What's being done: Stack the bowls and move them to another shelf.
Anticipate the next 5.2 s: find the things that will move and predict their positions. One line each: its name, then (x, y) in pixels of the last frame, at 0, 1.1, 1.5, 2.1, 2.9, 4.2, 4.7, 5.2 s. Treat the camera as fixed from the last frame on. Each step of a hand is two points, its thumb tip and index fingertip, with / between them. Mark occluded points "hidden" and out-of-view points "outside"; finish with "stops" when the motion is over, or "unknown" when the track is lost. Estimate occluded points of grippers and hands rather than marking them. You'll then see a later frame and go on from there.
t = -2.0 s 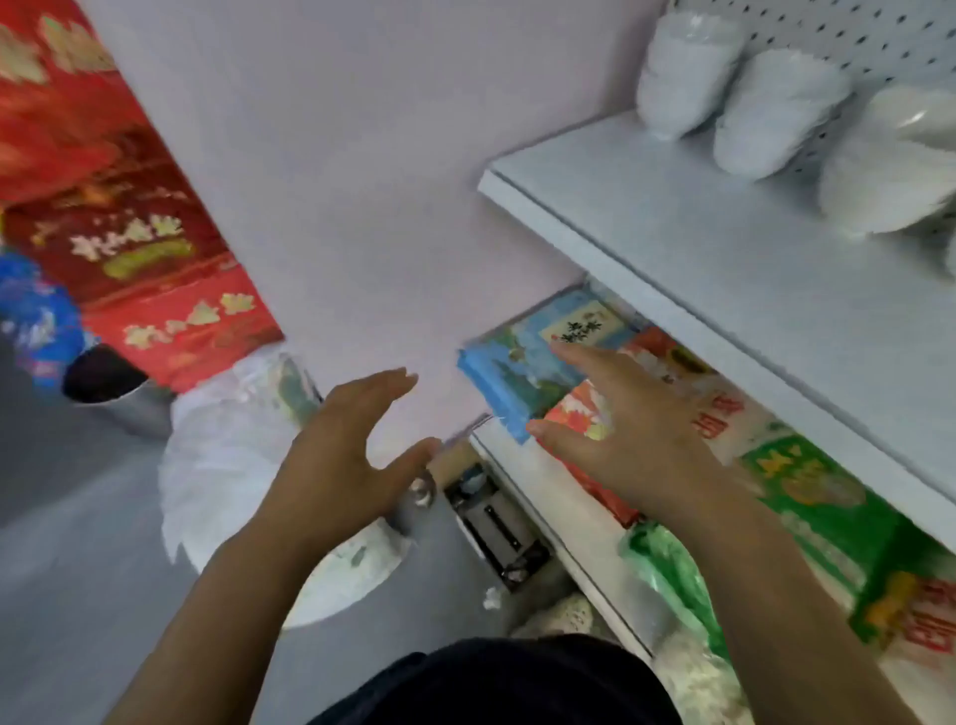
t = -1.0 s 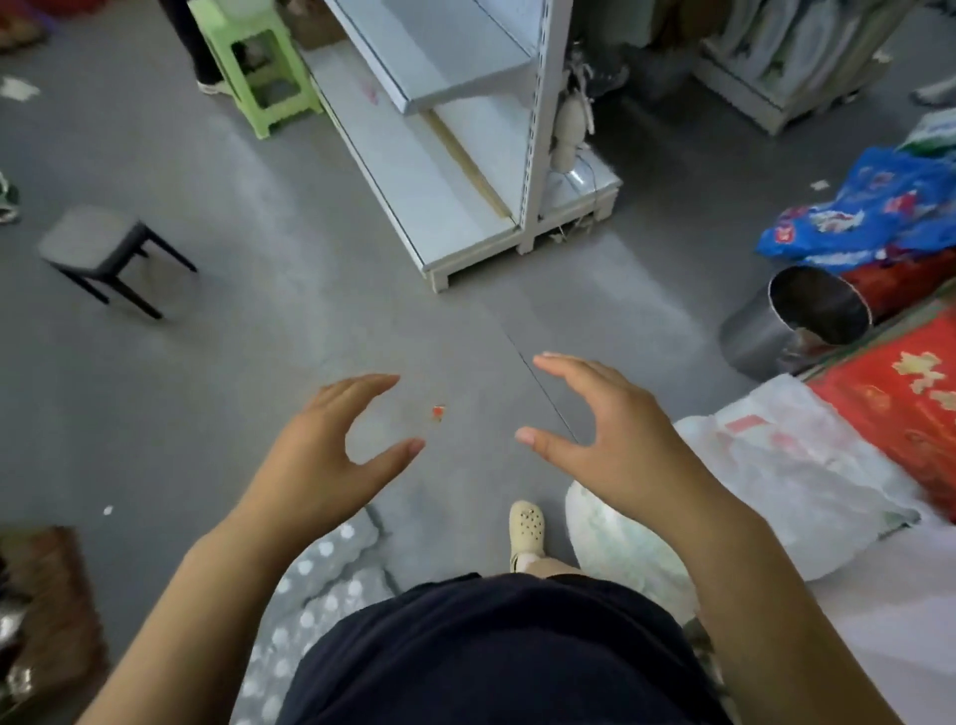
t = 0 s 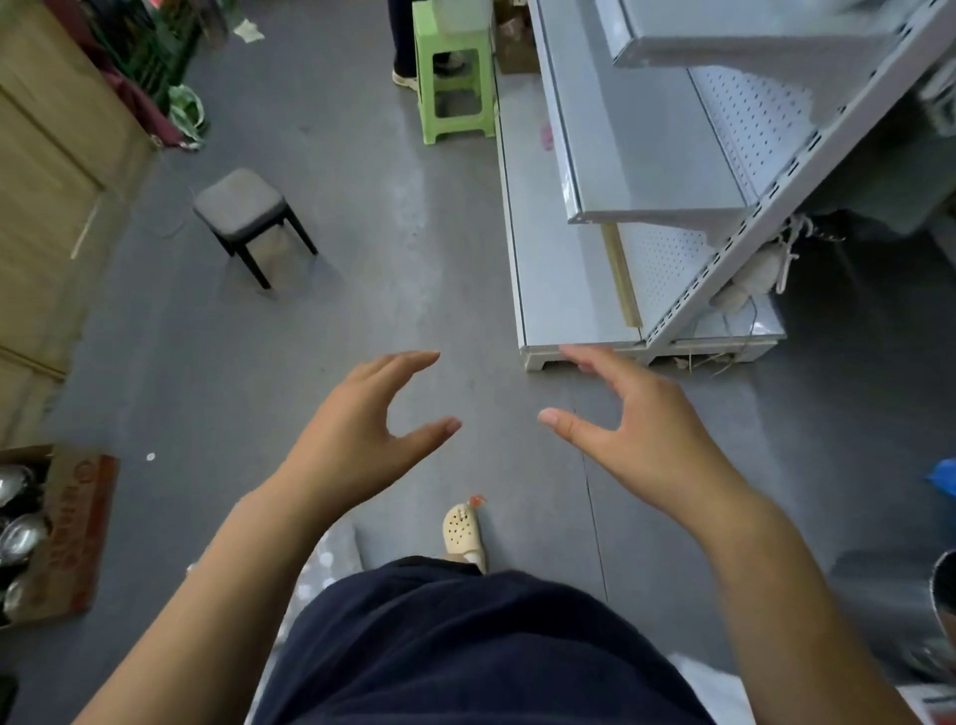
left hand: (458, 422)/(438, 348) outside outside outside outside outside outside outside
right hand: (545, 416)/(557, 346) outside outside outside outside outside outside outside

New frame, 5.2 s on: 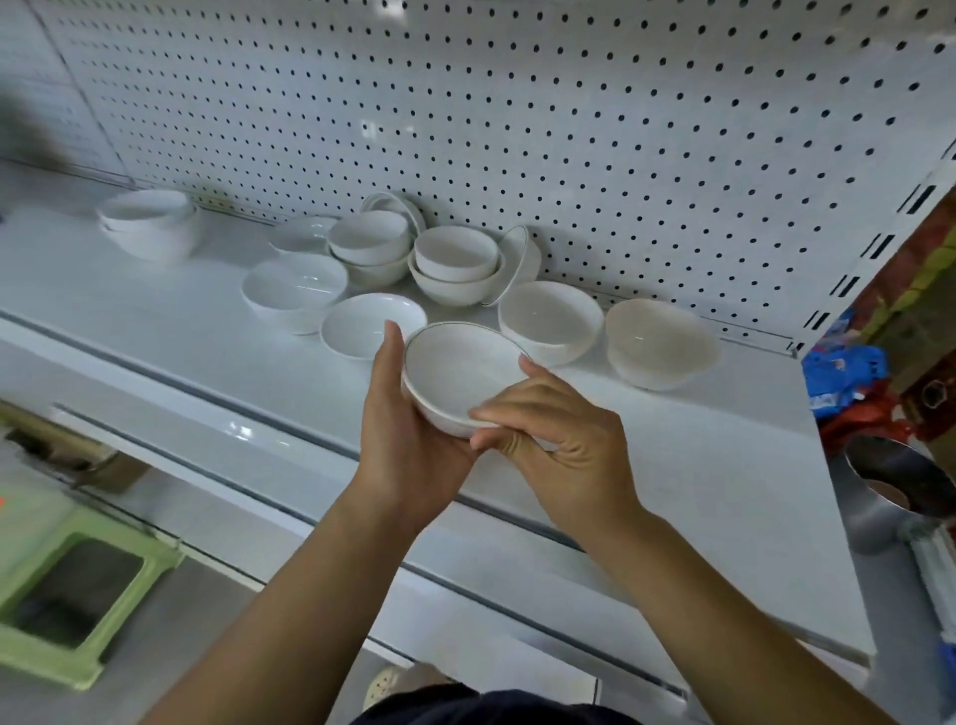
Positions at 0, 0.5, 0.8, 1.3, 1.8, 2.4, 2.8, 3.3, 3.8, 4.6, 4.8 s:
small white dark-rimmed bowl: (465, 377) (376, 378) (359, 358) (323, 333) (343, 326) (360, 345) (432, 387) (477, 411) (467, 410) (463, 428) (463, 427)
small white dark-rimmed bowl: (515, 263) (515, 263) (515, 263) (517, 263) (525, 262) (567, 221) (577, 310) (581, 383) (552, 387) (517, 402) (507, 399)
left hand: (395, 325)/(494, 338) (316, 322)/(395, 340) (298, 306)/(356, 310) (263, 273)/(318, 281) (283, 259)/(348, 274) (291, 343)/(399, 325) (414, 449)/(446, 338) (470, 477)/(482, 364) (450, 456)/(481, 362) (454, 435)/(468, 356) (454, 439)/(466, 354)
right hand: (483, 427)/(482, 411) (388, 436)/(408, 410) (446, 286)/(451, 289) (510, 233)/(515, 242) (536, 227)/(542, 248) (611, 203)/(604, 240) (610, 289)/(594, 347) (615, 388)/(586, 392) (593, 382)/(573, 410) (558, 393)/(545, 413) (551, 392)/(537, 400)

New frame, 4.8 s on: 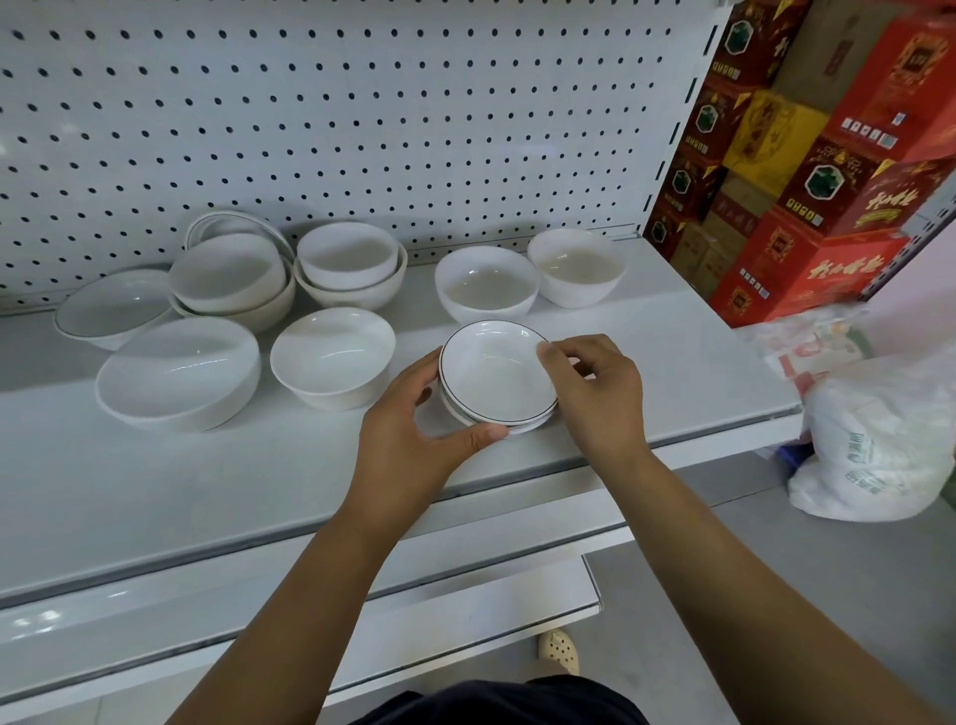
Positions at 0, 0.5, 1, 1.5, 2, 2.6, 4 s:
small white dark-rimmed bowl: (496, 416) (509, 413) (515, 416) stops
nested pair of small white rimmed bowls: (236, 226) (236, 226) (236, 226) (224, 228) (225, 226) (243, 225) (281, 186)
left hand: (501, 430)/(460, 349) (507, 435)/(452, 344) (477, 417)/(449, 346) (464, 405)/(443, 344) (466, 401)/(447, 342) stops
right hand: (546, 344)/(541, 357) (515, 267)/(511, 275) (282, 224)/(319, 237) (240, 231)/(292, 228) (246, 215)/(287, 229) (273, 201)/(303, 207) (298, 131)/(316, 147)

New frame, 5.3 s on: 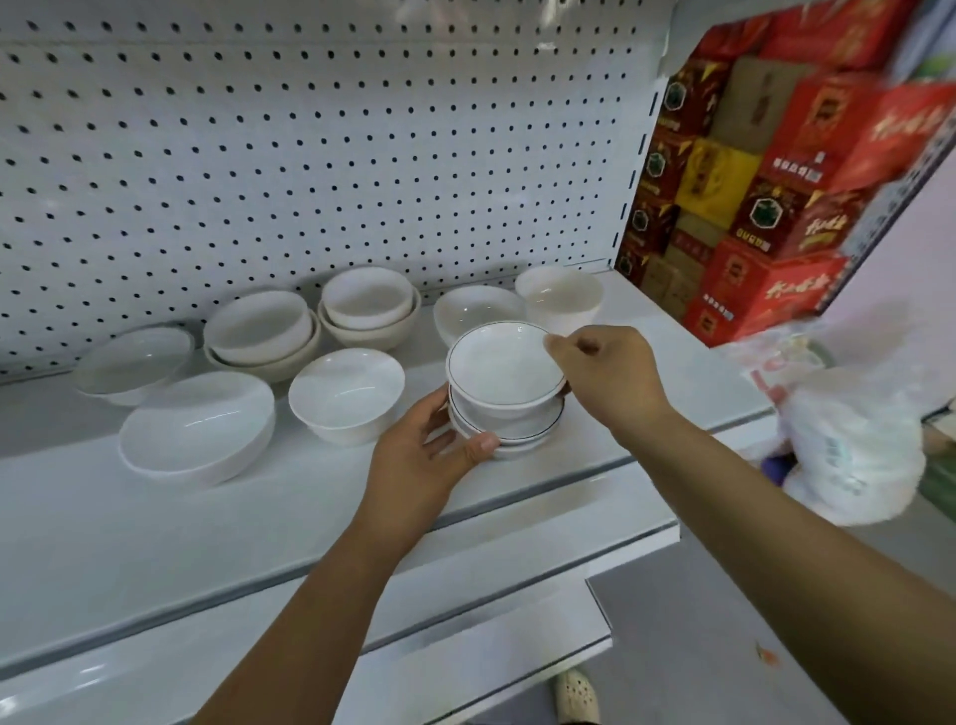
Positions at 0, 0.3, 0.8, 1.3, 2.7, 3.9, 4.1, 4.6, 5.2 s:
small white dark-rimmed bowl: (506, 445) (504, 445) (508, 445) (517, 441) outside outside outside outside outside
small white dark-rimmed bowl: (506, 429) (504, 431) (508, 433) (517, 429) outside outside outside outside outside
nested pair of small white rimmed bowls: (505, 371) (506, 377) (508, 384) (507, 384) outside outside outside outside outside
small white dark-rimmed bowl: (134, 365) (134, 365) (134, 365) (134, 365) (134, 365) (134, 365) (134, 365) (111, 373) (135, 362)
left hand: (495, 441)/(469, 386) (497, 442)/(466, 383) (500, 438)/(469, 395) (516, 436)/(457, 379) outside outside outside outside outside
right hand: (554, 333)/(564, 372) (558, 342)/(572, 383) (559, 356)/(592, 396) (548, 352)/(539, 383) (41, 471)/(1, 493) (57, 470)/(11, 489) outside/(29, 490) (94, 391)/(112, 393) (124, 367)/(150, 370)

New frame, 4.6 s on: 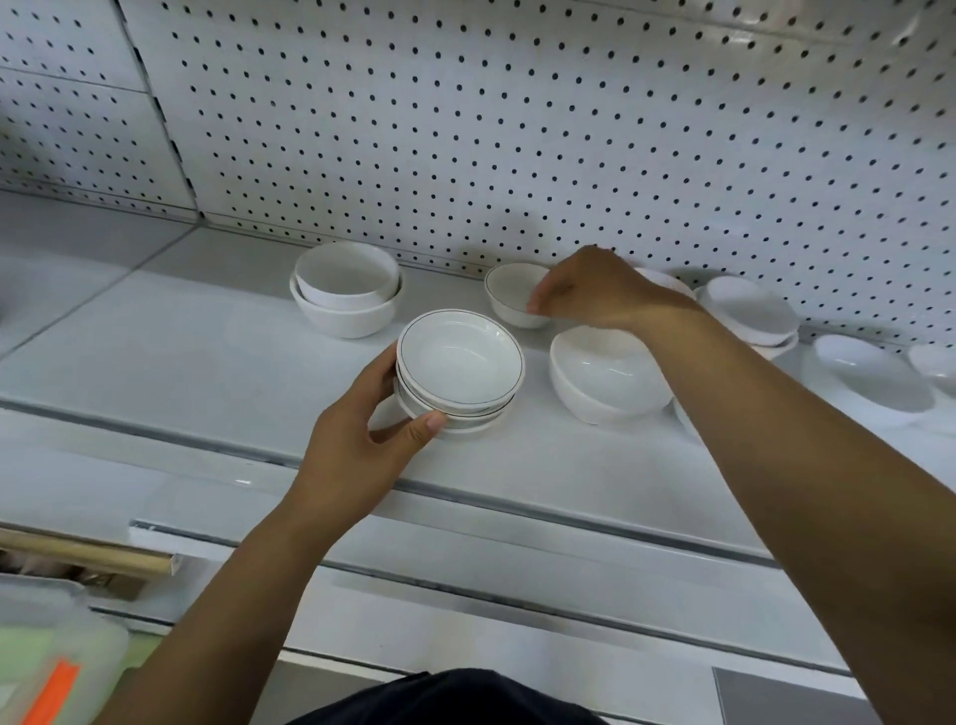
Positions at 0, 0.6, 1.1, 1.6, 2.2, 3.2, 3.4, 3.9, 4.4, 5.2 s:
small white dark-rimmed bowl: (454, 423) (455, 421) (452, 421) (453, 423) (455, 428) (464, 432) (492, 454) outside hidden hidden
small white dark-rimmed bowl: (457, 411) (458, 413) (454, 411) (453, 411) (456, 415) (464, 416) (493, 436) outside hidden hidden
nested pair of small white rimmed bowls: (460, 362) (459, 362) (458, 360) (452, 391) (458, 397) (465, 399) (493, 416) outside hidden hidden
small white dark-rimmed bowl: (518, 293) (524, 290) (491, 265) (461, 341) (464, 347) (471, 353) (497, 363) (948, 591) hidden hidden
left hand: (439, 411)/(410, 334) (438, 411)/(407, 337) (437, 411)/(408, 334) (438, 411)/(409, 336) (434, 378)/(406, 316) (466, 402)/(446, 331) (484, 391)/(465, 341) outside/(827, 495) unknown
right hand: (533, 307)/(537, 313) (534, 293)/(543, 302) (534, 262)/(538, 275) (525, 345)/(509, 350) (531, 396)/(550, 343) (448, 441)/(499, 362) (472, 461)/(531, 365) outside/(941, 580) unknown

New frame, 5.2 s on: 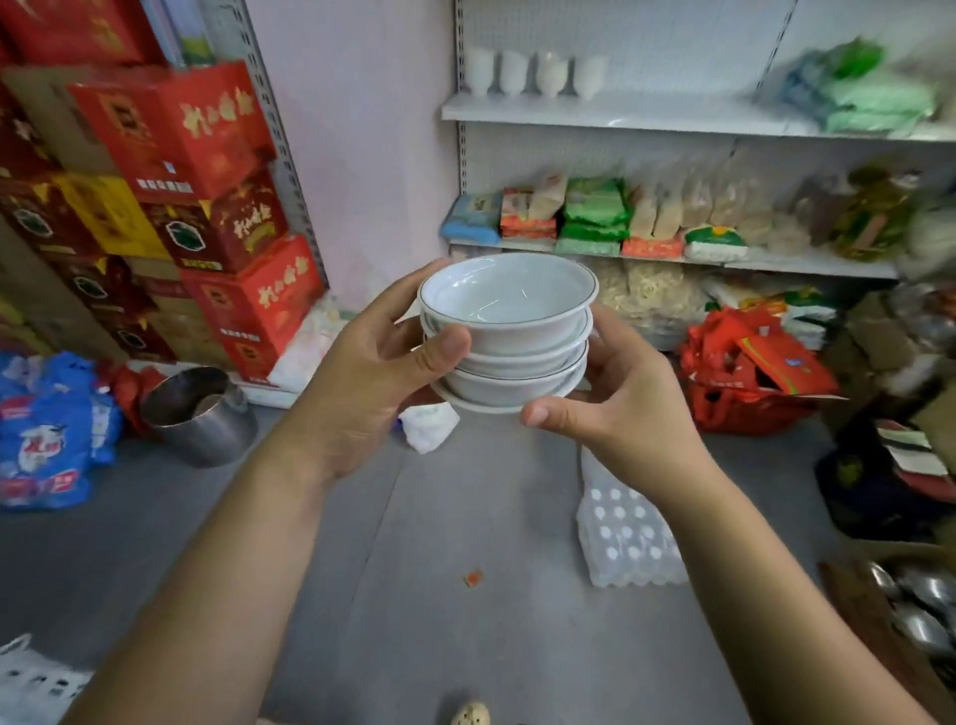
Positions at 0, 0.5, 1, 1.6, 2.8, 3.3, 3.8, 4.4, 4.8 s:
small white dark-rimmed bowl: (506, 399) (574, 242) (595, 146) (558, 90) (625, 76) (620, 93) stops
small white dark-rimmed bowl: (508, 383) (578, 224) (597, 133) (560, 79) (627, 68) (622, 87) stops
nested pair of small white rimmed bowls: (508, 356) (581, 206) (599, 120) (562, 69) (628, 62) (623, 82) stops
small white dark-rimmed bowl: (508, 300) (588, 172) (603, 94) (566, 51) (632, 49) (627, 71) stops
left hand: (471, 326)/(458, 271) (565, 206)/(565, 165) (592, 105)/(581, 94) (554, 48)/(557, 53) (623, 50)/(622, 57) (619, 72)/(620, 77) (614, 78)/(614, 76) (597, 101)/(591, 101) (601, 99)/(594, 101)
right hand: (526, 399)/(547, 299) (587, 230)/(605, 199) (605, 148)/(613, 118) (565, 84)/(578, 77) (628, 75)/(645, 63) (617, 104)/(635, 86) (616, 103)/(634, 84) (611, 93)/(630, 79) (622, 103)/(638, 92)

